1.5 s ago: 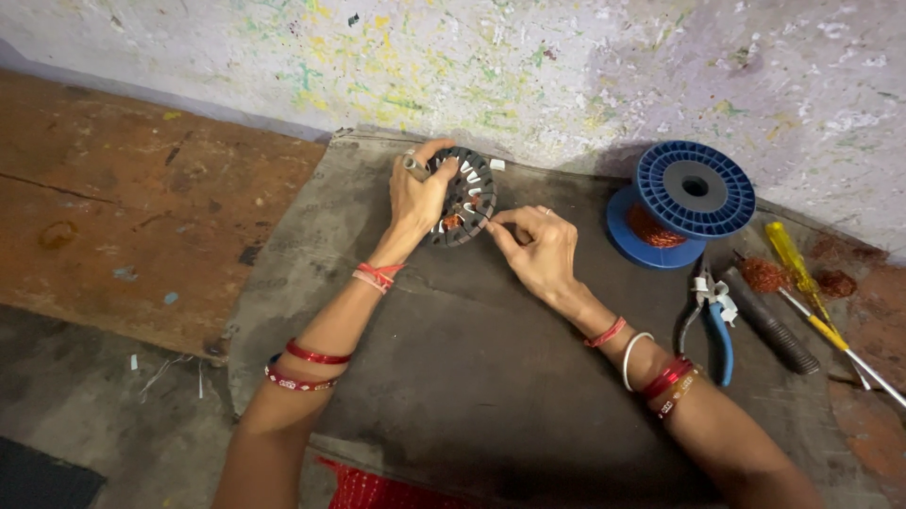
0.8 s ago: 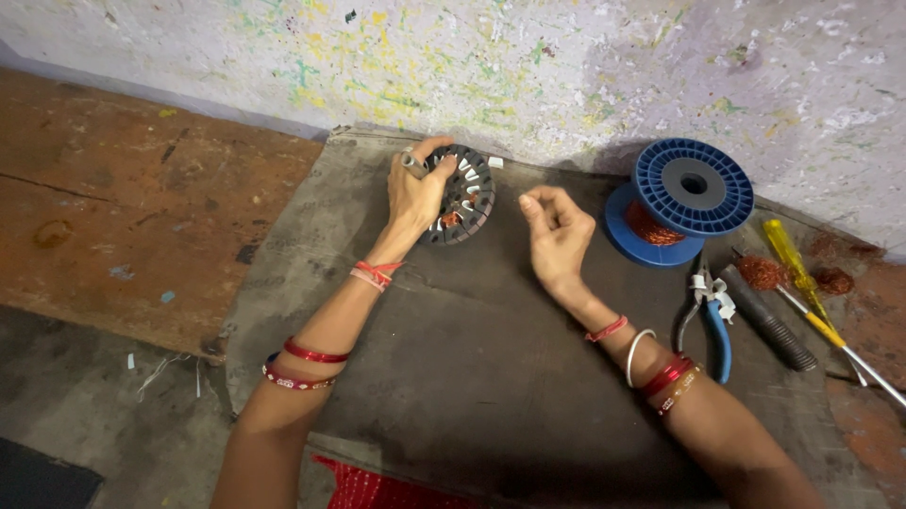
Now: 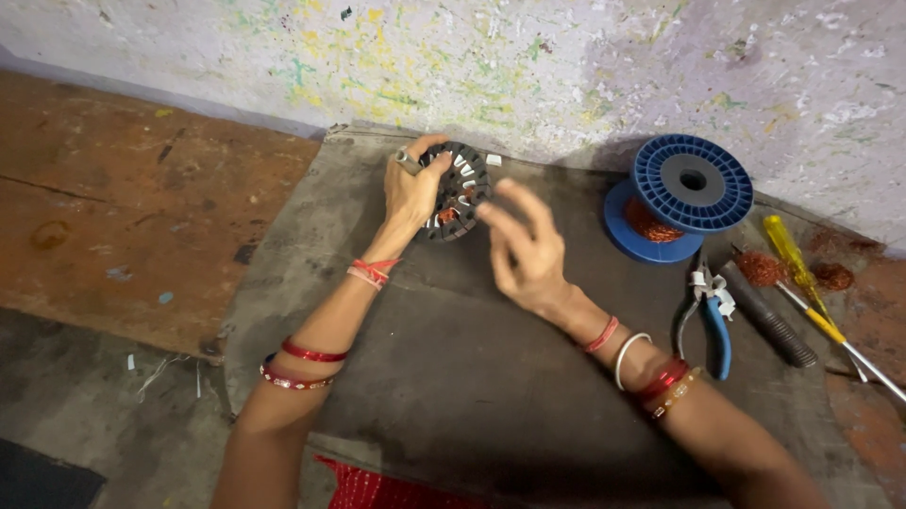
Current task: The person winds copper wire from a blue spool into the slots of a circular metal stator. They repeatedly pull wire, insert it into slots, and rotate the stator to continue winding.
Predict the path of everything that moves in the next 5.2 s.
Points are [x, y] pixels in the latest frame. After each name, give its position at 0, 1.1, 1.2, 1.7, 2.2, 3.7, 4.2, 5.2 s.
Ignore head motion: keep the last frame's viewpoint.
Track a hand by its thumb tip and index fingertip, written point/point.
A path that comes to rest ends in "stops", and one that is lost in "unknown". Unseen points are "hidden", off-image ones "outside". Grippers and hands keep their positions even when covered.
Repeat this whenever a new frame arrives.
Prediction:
thin copper wire strand: [483, 206] [485, 212] [484, 212] [510, 194] [517, 192] [466, 223] [496, 200] [533, 184]
left hand: [447, 156]/[444, 140] [445, 157]/[442, 141] [446, 157]/[442, 141] [457, 165]/[450, 141] [461, 166]/[457, 143] [446, 154]/[441, 140] [447, 155]/[441, 139] [466, 167]/[459, 142]
right hand: [499, 228]/[485, 202] [489, 217]/[495, 214] [488, 218]/[492, 214] [515, 198]/[517, 197] [522, 196]/[524, 198] [486, 246]/[463, 225] [500, 209]/[505, 183] [536, 187]/[535, 189]

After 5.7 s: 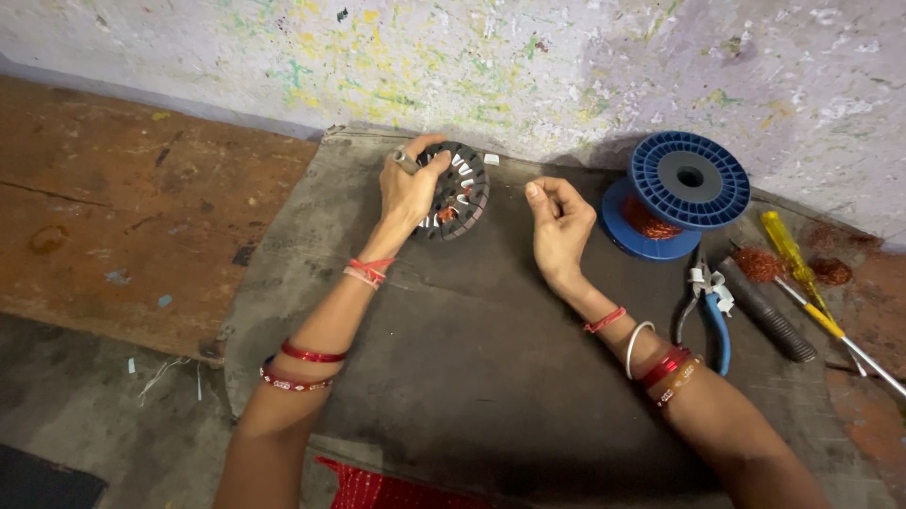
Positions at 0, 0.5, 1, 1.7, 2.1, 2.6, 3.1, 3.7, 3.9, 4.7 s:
thin copper wire strand: [528, 184] [532, 183] [533, 178] [480, 191] [497, 202] [503, 197] [492, 211] [515, 198] [539, 180] [504, 198]
left hand: [445, 157]/[441, 141] [450, 163]/[441, 143] [449, 163]/[439, 144] [460, 168]/[451, 142] [458, 166]/[451, 140] [464, 169]/[453, 143] [442, 157]/[434, 139] stops
right hand: [531, 187]/[531, 190] [535, 184]/[534, 186] [536, 181]/[540, 175] [505, 221]/[483, 199] [502, 208]/[504, 196] [509, 199]/[512, 198] [497, 212]/[501, 208] [519, 199]/[525, 200] [542, 183]/[542, 185] [508, 215]/[507, 189]

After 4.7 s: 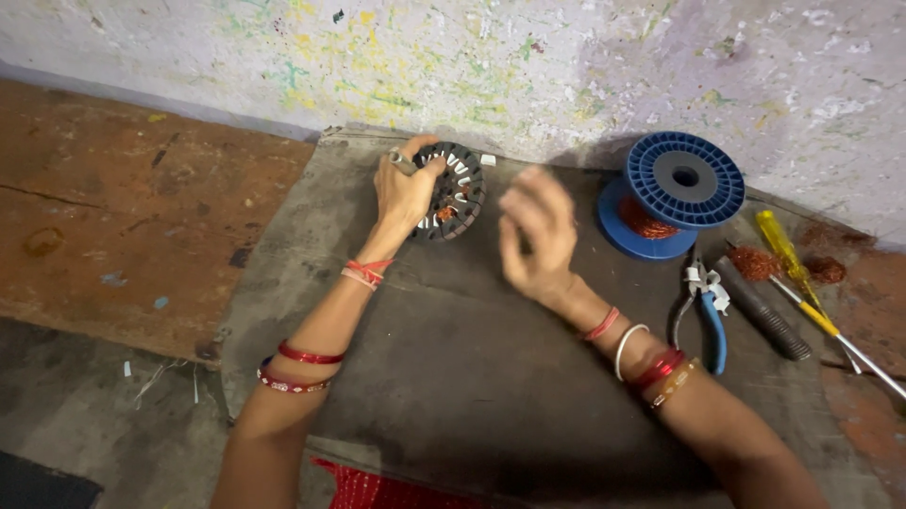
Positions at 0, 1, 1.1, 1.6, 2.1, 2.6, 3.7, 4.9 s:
thin copper wire strand: [503, 198] [494, 198] [498, 196] [495, 201] [492, 206] [531, 180] [466, 195] [512, 192]
left hand: [441, 162]/[433, 142] [455, 167]/[446, 142] [459, 171]/[450, 143] [453, 166]/[445, 141] [441, 162]/[436, 142] [449, 168]/[441, 143] [444, 162]/[437, 142] [461, 170]/[451, 142]
right hand: [507, 215]/[506, 189] [499, 203]/[502, 194] [502, 199]/[506, 193] [500, 207]/[502, 200] [498, 208]/[498, 202] [533, 183]/[536, 178] [493, 229]/[467, 197] [517, 196]/[523, 193]

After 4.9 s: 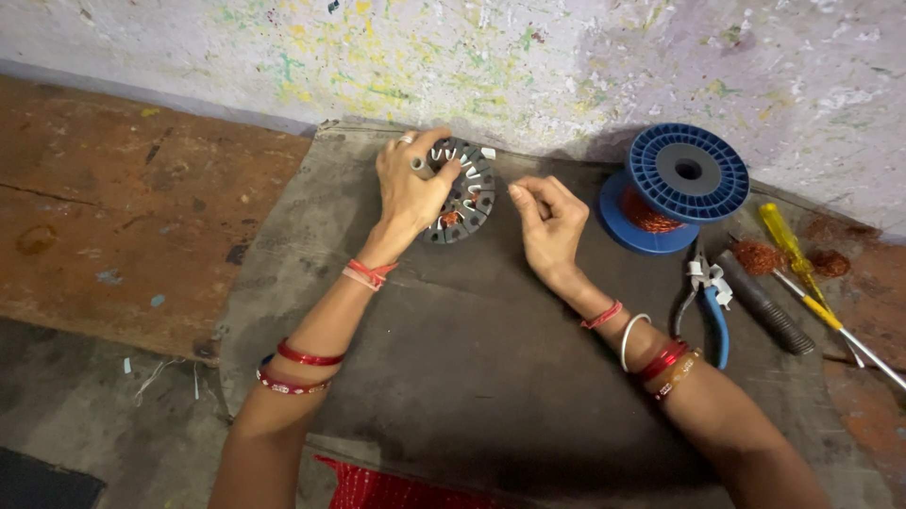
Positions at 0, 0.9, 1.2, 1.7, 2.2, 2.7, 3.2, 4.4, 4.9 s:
circular slotted metal stator: [446, 191] [443, 187] [444, 188] [440, 185] [414, 169] [416, 171] [429, 179] [421, 170] [409, 169]
thin copper wire strand: [510, 185] [525, 175] [527, 174] [537, 172] [532, 170] [493, 195] [483, 203] [501, 189] [505, 184]
left hand: [457, 163]/[447, 134] [447, 159]/[439, 135] [452, 164]/[443, 138] [433, 133]/[432, 135] [400, 122]/[397, 118] [415, 125]/[403, 117] [454, 146]/[434, 121] [395, 123]/[411, 119] [401, 122]/[399, 115]
right hand: [514, 189]/[521, 186] [529, 178]/[529, 178] [531, 177]/[532, 178] [539, 174]/[538, 176] [533, 174]/[533, 177] [497, 217]/[492, 196] [483, 215]/[483, 192] [508, 189]/[511, 185] [510, 187]/[514, 183]

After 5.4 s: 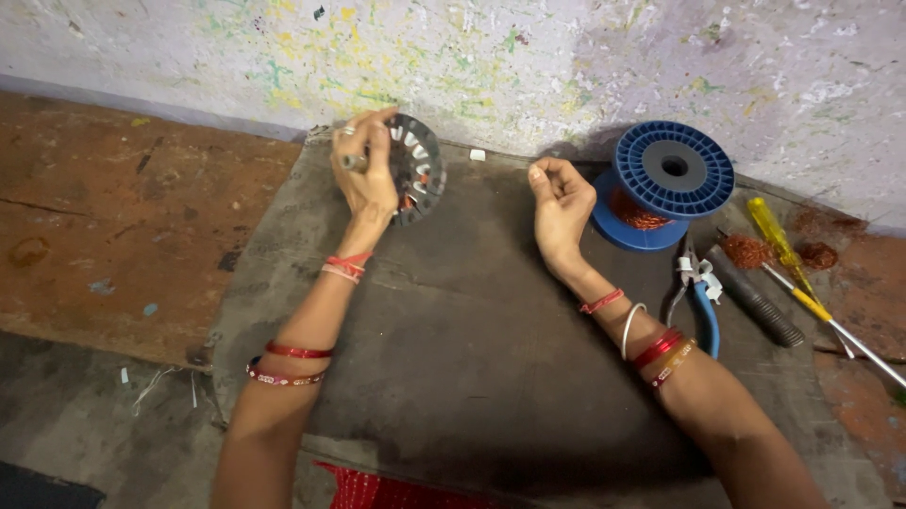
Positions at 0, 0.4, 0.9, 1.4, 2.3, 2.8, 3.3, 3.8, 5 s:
circular slotted metal stator: [398, 168] [348, 152] [390, 175] [415, 187] [418, 188] [417, 180] [390, 174] [372, 161] [381, 179]
thin copper wire strand: [531, 167] [516, 172] hidden hidden [471, 212] [484, 209] [493, 198] [523, 174] [475, 195]
left hand: [379, 126]/[392, 112] [331, 109]/[328, 99] [390, 131]/[395, 121] [425, 144]/[425, 130] [421, 141]/[424, 132] [399, 132]/[418, 129] [396, 132]/[395, 115] [333, 114]/[355, 107] [470, 175]/[450, 113]
right hand: [533, 169]/[532, 172] [523, 175]/[522, 176] [523, 185]/[558, 136] [459, 259]/[419, 242] [474, 216]/[483, 215] [489, 211]/[497, 217] [496, 197]/[516, 221] [530, 175]/[545, 202] [491, 210]/[477, 211]

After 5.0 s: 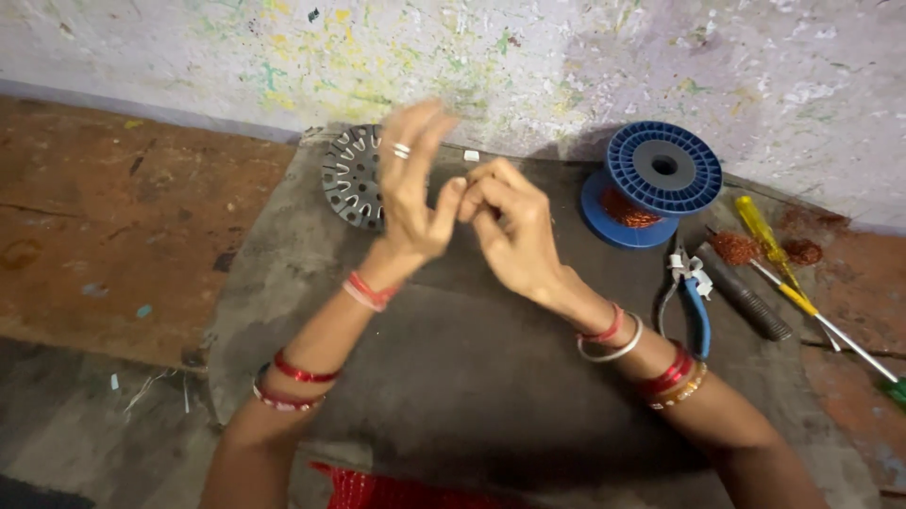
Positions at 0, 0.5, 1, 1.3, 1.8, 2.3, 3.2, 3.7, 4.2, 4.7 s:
thin copper wire strand: [467, 195] [508, 150] [580, 146] [516, 194] [423, 277] [516, 225] [520, 196] [519, 191] [533, 201] [502, 205]
left hand: [462, 175]/[441, 114] [466, 157]/[467, 182] [485, 183]/[453, 139] [544, 311]/[545, 311] [530, 258]/[539, 195] [510, 225]/[504, 225] [478, 195]/[476, 198] [479, 189]/[475, 193] [484, 195]/[491, 158] [509, 216]/[507, 201]
right hand: [484, 210]/[469, 211] [566, 161]/[562, 151] [616, 139]/[594, 135] [545, 181]/[520, 179] [457, 289]/[431, 283] [650, 108]/[639, 97] [622, 193]/[650, 129] [610, 156]/[643, 133] [547, 201]/[562, 200] [514, 210]/[506, 204]

